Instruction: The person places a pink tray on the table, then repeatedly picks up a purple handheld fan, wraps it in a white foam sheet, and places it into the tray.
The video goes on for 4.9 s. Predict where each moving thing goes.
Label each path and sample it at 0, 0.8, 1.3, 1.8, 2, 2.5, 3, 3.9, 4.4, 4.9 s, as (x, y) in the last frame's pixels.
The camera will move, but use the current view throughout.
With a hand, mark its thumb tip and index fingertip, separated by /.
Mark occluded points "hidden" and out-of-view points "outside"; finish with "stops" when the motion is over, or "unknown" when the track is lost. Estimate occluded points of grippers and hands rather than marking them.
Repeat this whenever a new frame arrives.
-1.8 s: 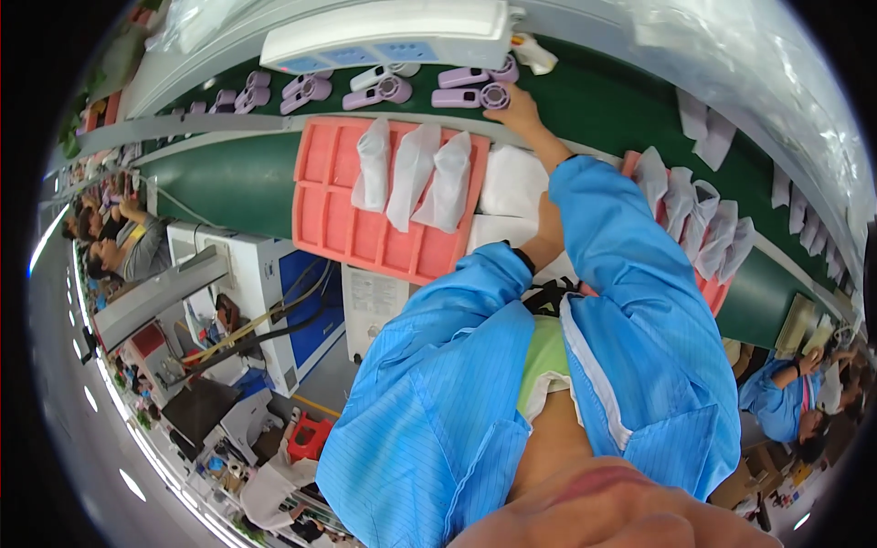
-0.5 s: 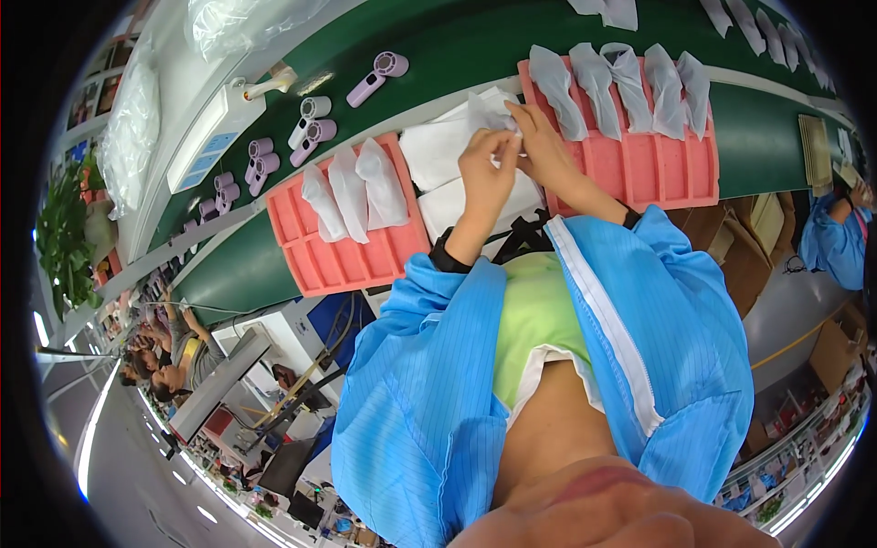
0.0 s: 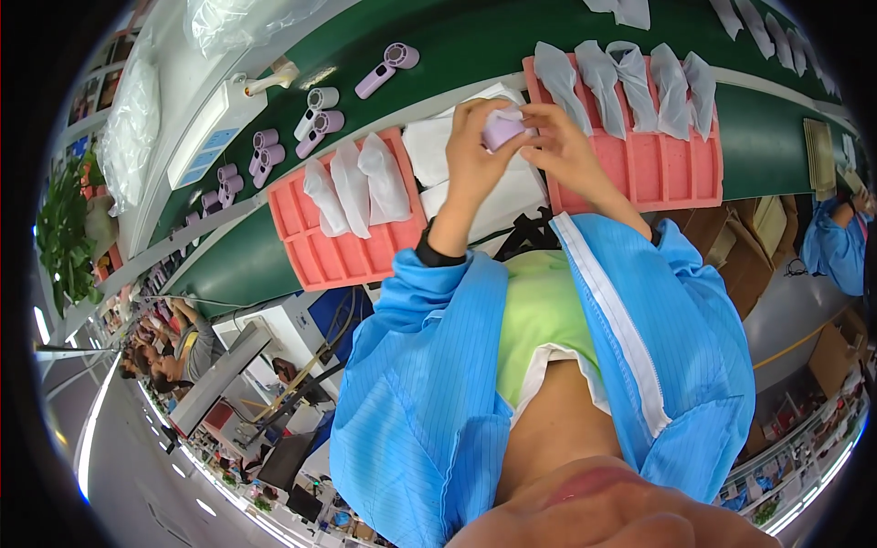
purple handheld fan: (503, 129) (464, 112) outside stops
purple handheld fan: (386, 68) (386, 68) (412, 61) (532, 75) (540, 122) (517, 129) (503, 135) (520, 147) (505, 109) outside
white foam sleeve: (506, 121) (460, 109) outside stops
white foam sleeve: hidden hidden hidden (485, 128) (498, 135) (482, 153) (482, 125) (519, 141) (500, 105) outside
left hand: (519, 144)/(509, 109) (438, 108)/(431, 109) (519, 142)/(511, 137) (503, 131)/(500, 134) (499, 129)/(498, 130) (486, 128)/(492, 130) (501, 126)/(493, 114) (536, 183)/(531, 137) (488, 134)/(472, 135) (531, 143)/(515, 131)
right hand: (524, 156)/(525, 109) (505, 137)/(504, 116) (439, 52)/(433, 21) (558, 85)/(558, 49) (567, 133)/(567, 97) (533, 134)/(533, 99) (521, 149)/(512, 107) (529, 162)/(527, 119) (521, 145)/(534, 115) outside

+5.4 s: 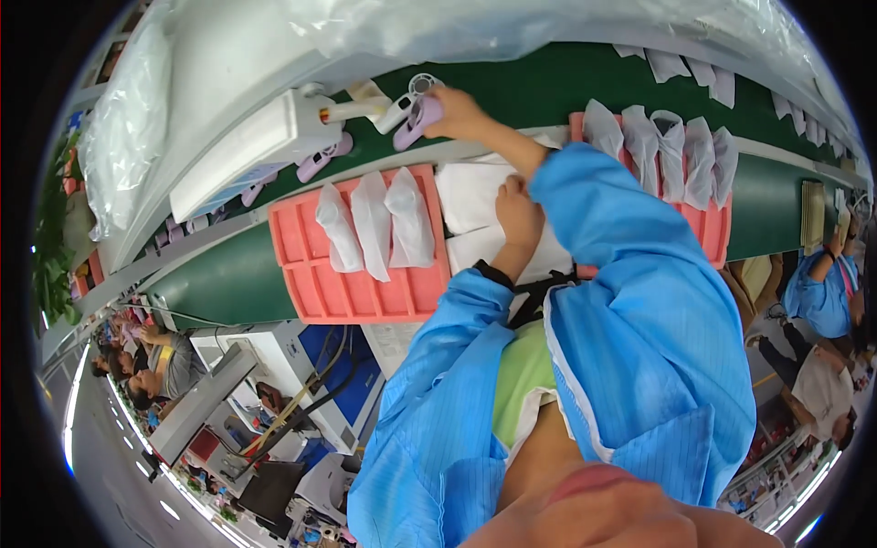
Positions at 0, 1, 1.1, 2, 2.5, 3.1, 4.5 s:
purple handheld fan: (418, 121) (585, 206) (573, 212) (607, 249) (621, 195) (580, 56) (723, 148)
white handheld fan: (404, 104) (404, 104) (404, 104) (404, 104) (404, 104) (404, 104) (592, 221)
white foam sleeve: hidden (578, 216) (598, 228) (661, 286) (669, 236) (580, 56) (723, 148)
left hand: (538, 192)/(535, 189) (536, 181)/(533, 186) (547, 183)/(550, 189) (585, 244)/(585, 202) (583, 204)/(572, 186) (541, 163)/(529, 164) (550, 196)/(548, 200)
right hand: (426, 131)/(422, 96) (579, 217)/(593, 182) (560, 222)/(570, 185) (582, 244)/(584, 195) (574, 211)/(591, 180) (590, 74)/(592, 59) (581, 232)/(588, 195)

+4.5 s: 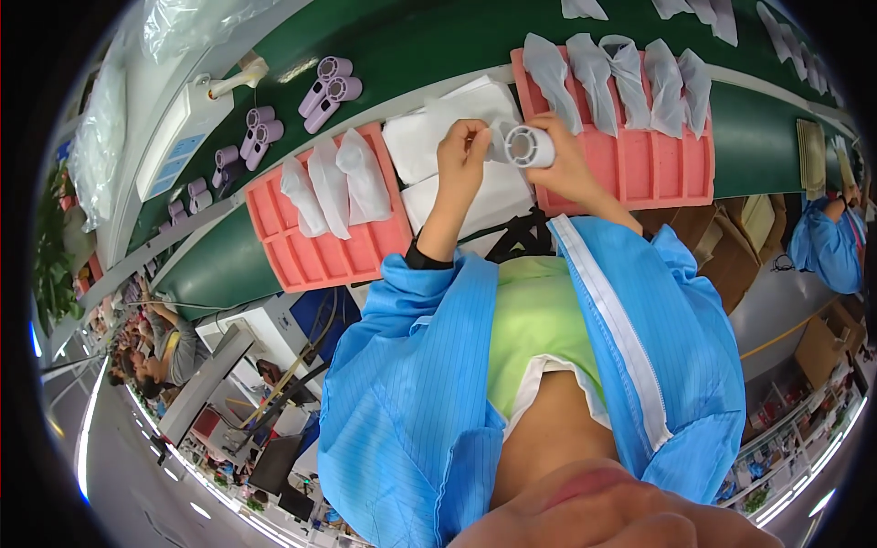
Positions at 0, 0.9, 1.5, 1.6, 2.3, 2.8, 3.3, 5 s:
white handheld fan: (518, 144) (491, 119) (533, 157) (520, 150) (497, 106) (507, 86) (521, 145) (276, 207)
purple handheld fan: (332, 101) (332, 101) (332, 101) (332, 101) (332, 101) (332, 101) (332, 101) (524, 98)
white foam sleeve: (496, 141) (497, 107) (531, 135) (522, 133) (499, 101) (506, 83) (525, 143) (276, 207)
left hand: (488, 133)/(487, 137) (514, 142)/(480, 88) (506, 154)/(497, 137) (501, 143)/(495, 135) (520, 105)/(499, 102) (494, 101)/(485, 104) (429, 114)/(433, 110) (504, 133)/(498, 132)
right hand: (528, 165)/(527, 126) (533, 167)/(554, 105) (509, 172)/(505, 116) (508, 163)/(506, 115) (520, 109)/(522, 81) (521, 104)/(533, 66) (529, 198)/(516, 179) (566, 111)/(598, 83)

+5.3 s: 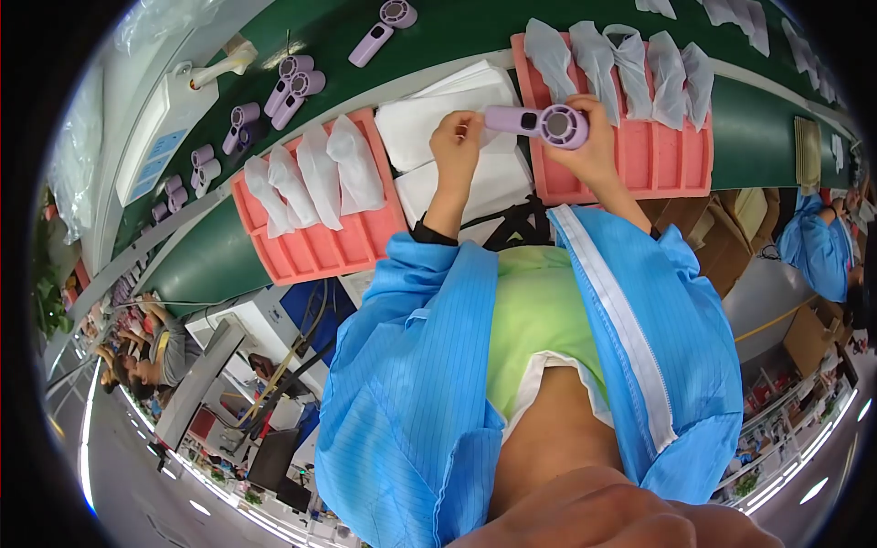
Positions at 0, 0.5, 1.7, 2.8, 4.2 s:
purple handheld fan: (537, 123) (509, 132) (489, 82) (501, 65) hidden
white foam sleeve: (491, 134) (492, 114) (504, 80) (502, 63) hidden
left hand: (479, 118)/(478, 119) (490, 109)/(494, 106) (506, 117)/(496, 108) (485, 251)/(476, 229) (429, 323)/(440, 304)
right hand: (545, 136)/(571, 104) (503, 139)/(507, 95) (515, 123)/(525, 96) (493, 67)/(501, 34) (455, 334)/(463, 319)

